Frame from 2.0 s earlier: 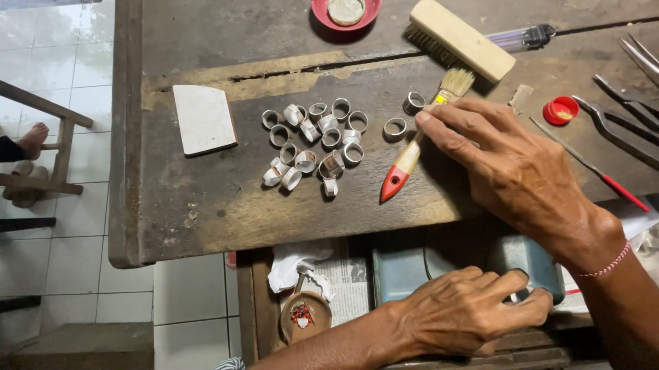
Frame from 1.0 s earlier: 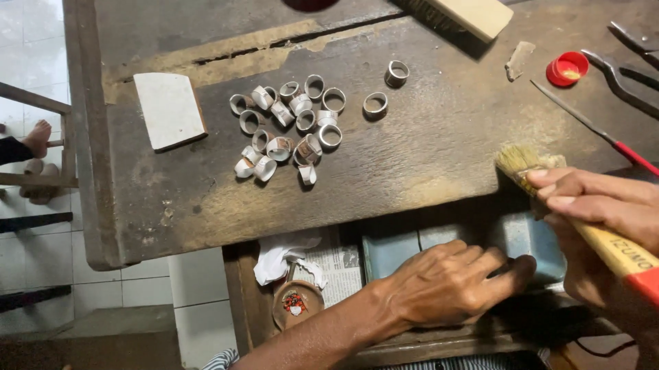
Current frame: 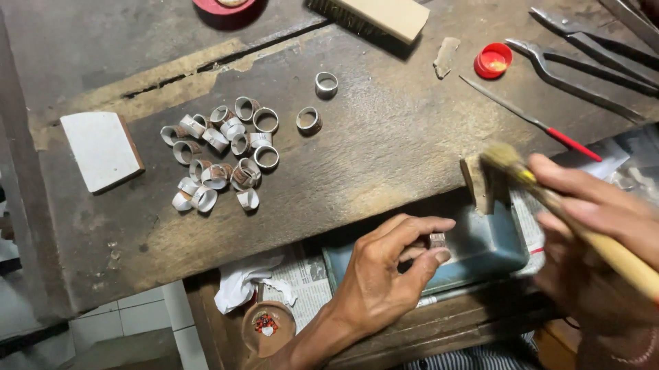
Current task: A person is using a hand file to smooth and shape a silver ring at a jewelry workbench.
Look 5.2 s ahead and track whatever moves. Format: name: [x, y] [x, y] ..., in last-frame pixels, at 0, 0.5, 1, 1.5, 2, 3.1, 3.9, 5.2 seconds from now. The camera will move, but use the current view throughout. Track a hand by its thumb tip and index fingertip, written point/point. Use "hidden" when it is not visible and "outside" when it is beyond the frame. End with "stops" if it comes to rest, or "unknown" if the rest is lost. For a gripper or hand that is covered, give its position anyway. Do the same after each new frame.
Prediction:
wooden paintbrush with red-tipped handle: [582, 226] [554, 174] [629, 203] [635, 185] [652, 201] [615, 170] [547, 98] [516, 195]
silver ring with patterned band: [437, 242] [445, 249] [454, 251] [458, 255] [455, 253] [442, 244] [438, 246] hidden
left hand: [444, 253]/[454, 227] [451, 263]/[464, 240] [461, 264]/[473, 242] [467, 269]/[474, 245] [465, 265]/[471, 240] [448, 258]/[453, 230] [440, 257]/[450, 232] [431, 261]/[443, 246]
right hand: [545, 221]/[575, 210] [510, 159]/[535, 140] [583, 186]/[619, 176] [583, 174]/[605, 158] [623, 180]/[611, 175] [600, 167]/[561, 143] [522, 105]/[515, 100] [480, 208]/[467, 188]

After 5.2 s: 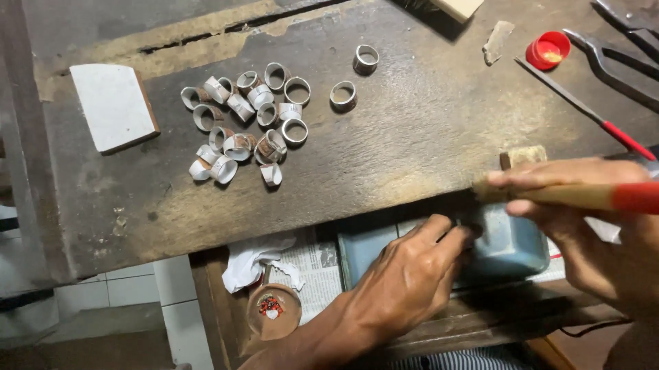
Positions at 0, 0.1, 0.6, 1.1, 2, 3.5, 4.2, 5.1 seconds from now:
wooden paintbrush with red-tipped handle: [566, 195] [586, 178] [504, 234] [562, 221] [481, 151] [324, 270] [489, 51] [533, 88]
left hand: [454, 258]/[468, 244] [448, 261]/[480, 236] [454, 279]/[482, 245] [446, 266]/[474, 243] [461, 279]/[473, 263] [466, 284]/[486, 273] [453, 252]/[470, 249] [456, 255]/[467, 249]
right hand: [523, 206]/[510, 183] [526, 178]/[531, 156] [495, 272]/[449, 196] [526, 222]/[526, 201] [451, 168]/[448, 145] [316, 253]/[305, 241] [434, 66]/[435, 56] [495, 100]/[501, 82]

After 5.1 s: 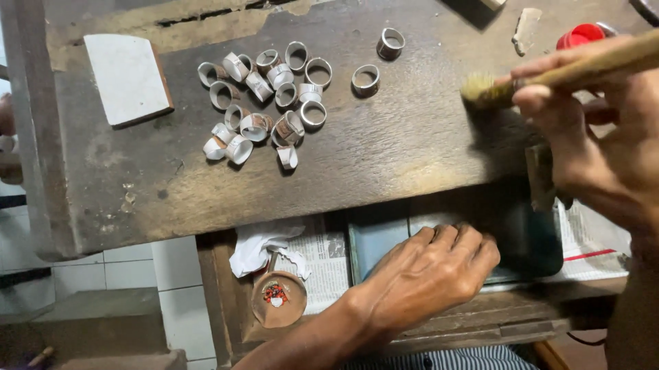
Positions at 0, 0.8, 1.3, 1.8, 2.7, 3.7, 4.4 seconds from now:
wooden paintbrush with red-tipped handle: [566, 77] [591, 108] [594, 174] [580, 269] [579, 245] [590, 233] [618, 185]
left hand: [468, 249]/[480, 243] [472, 253]/[478, 246] [478, 254]/[483, 248] [486, 269]/[477, 272] [493, 266]/[492, 258] [490, 269]/[484, 272] [486, 258]/[486, 254]
right hand: [524, 89]/[531, 69] [579, 115]/[566, 100] [553, 180]/[574, 160] [544, 251]/[547, 221] [555, 229]/[549, 206] [597, 256]/[579, 198] [600, 209]/[594, 182]

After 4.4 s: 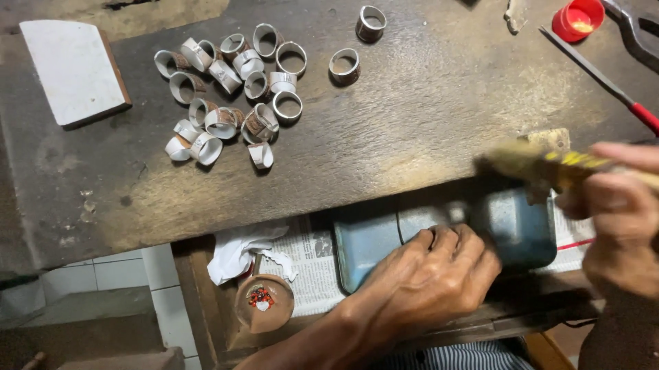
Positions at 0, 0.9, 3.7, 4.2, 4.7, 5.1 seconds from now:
wooden paintbrush with red-tipped handle: [608, 172] [515, 216] [440, 70] stops
metal hand file with red handle: [613, 88] [613, 88] hidden [591, 115] [595, 113] [596, 109]
left hand: [476, 255]/[475, 250] [461, 245]/[473, 233] [496, 255]/[499, 222] [498, 252]/[502, 218] [494, 250]/[492, 218] [491, 243]/[499, 215]
right hand: [590, 197]/[584, 170] [462, 205]/[454, 178] unknown

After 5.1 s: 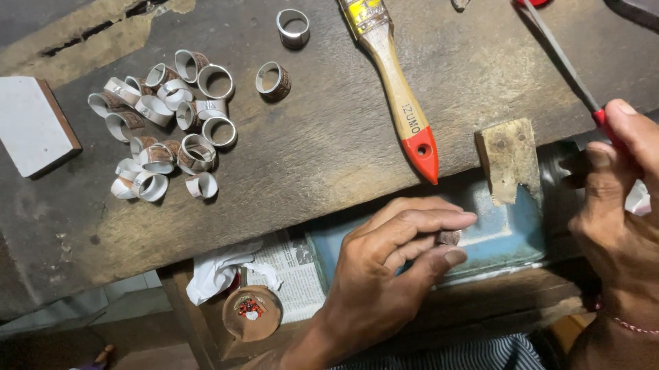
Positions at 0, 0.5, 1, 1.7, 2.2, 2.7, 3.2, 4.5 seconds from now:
silver ring with patterned band: [449, 237] [446, 233] [445, 231] [445, 227] [447, 230] [450, 228] [446, 222] [438, 222]
left hand: [460, 255]/[469, 223] [448, 244]/[448, 193] [451, 242]/[444, 196] [434, 229]/[452, 210] [436, 229]/[458, 210] [438, 230]/[462, 206] [455, 249]/[459, 204] [453, 247]/[453, 203]
right hand: [600, 146]/[619, 109] [602, 144]/[618, 108] [594, 148]/[616, 107] [594, 146]/[615, 109] [590, 147]/[617, 109] [589, 148]/[617, 107] stops

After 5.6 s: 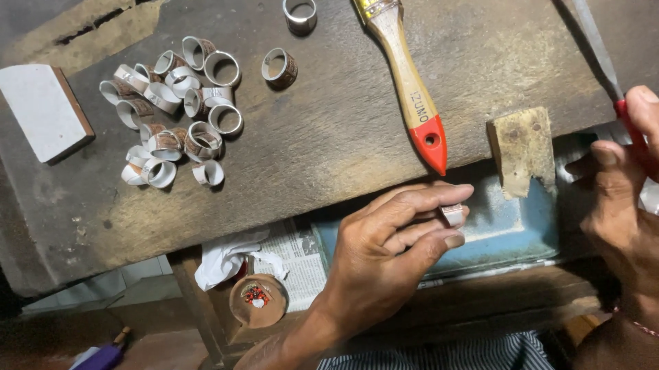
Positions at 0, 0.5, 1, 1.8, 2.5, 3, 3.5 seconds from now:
left hand: [458, 239]/[461, 195] [459, 235]/[465, 192] [466, 247]/[457, 215] [465, 244]/[465, 227] [471, 250]/[466, 205] [467, 243]/[459, 204] [466, 245]/[461, 204]

